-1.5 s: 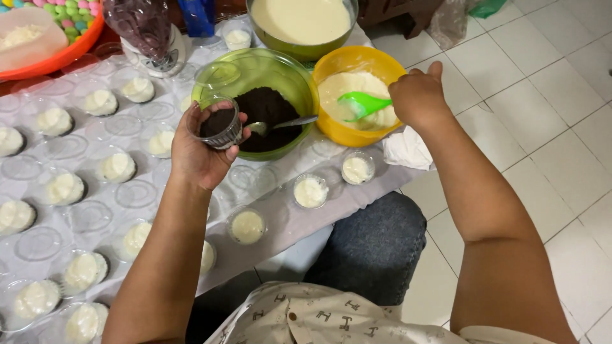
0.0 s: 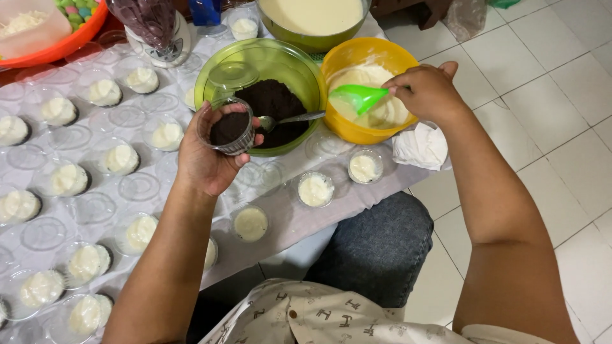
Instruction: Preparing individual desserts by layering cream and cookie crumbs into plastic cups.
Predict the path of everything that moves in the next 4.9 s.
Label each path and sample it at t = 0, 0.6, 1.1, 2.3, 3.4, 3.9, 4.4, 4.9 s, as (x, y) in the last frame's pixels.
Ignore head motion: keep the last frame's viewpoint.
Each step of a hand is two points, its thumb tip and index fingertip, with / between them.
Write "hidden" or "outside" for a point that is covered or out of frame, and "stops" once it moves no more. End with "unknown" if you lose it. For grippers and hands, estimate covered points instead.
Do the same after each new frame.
clear plastic dessert cup with hinged lid: (231, 128) (240, 127) (276, 113) (374, 78) (366, 76) (364, 78) (364, 81) (347, 75)
green plastic spoon: (368, 97) (373, 100) (410, 80) (426, 34) (419, 34) (423, 35) (431, 36) (450, 27)
left hand: (203, 100)/(238, 107) (212, 97)/(247, 107) (253, 85)/(284, 94) (359, 44)/(380, 52) (348, 50)/(369, 56) (345, 49)/(366, 55) (345, 53)/(367, 62) (326, 50)/(344, 66)
right hand: (394, 90)/(386, 91) (399, 95)/(393, 96) (437, 91)/(430, 85) (470, 28)/(465, 23) (461, 33)/(460, 30) (463, 40)/(463, 32) (464, 55)/(465, 42) (482, 58)/(478, 47)

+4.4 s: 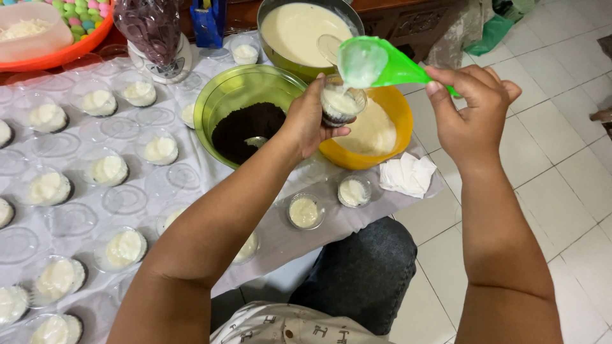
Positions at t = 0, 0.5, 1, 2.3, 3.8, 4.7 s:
clear plastic dessert cup with hinged lid: (339, 103) (324, 97) (236, 124) (224, 118) stops
green plastic spoon: (397, 66) (415, 59) (373, 129) (357, 139) stops
metal spoon: (257, 142) (257, 142) (257, 142) (215, 96) (210, 101) (215, 107)
left hand: (321, 77)/(343, 86) (304, 73)/(322, 88) (205, 97)/(227, 100) (192, 99)/(219, 102) stops
right hand: (426, 84)/(426, 72) (443, 87)/(440, 77) (391, 126)/(389, 122) (268, 96)/(258, 91) (267, 100)/(262, 98) (270, 111)/(279, 112)

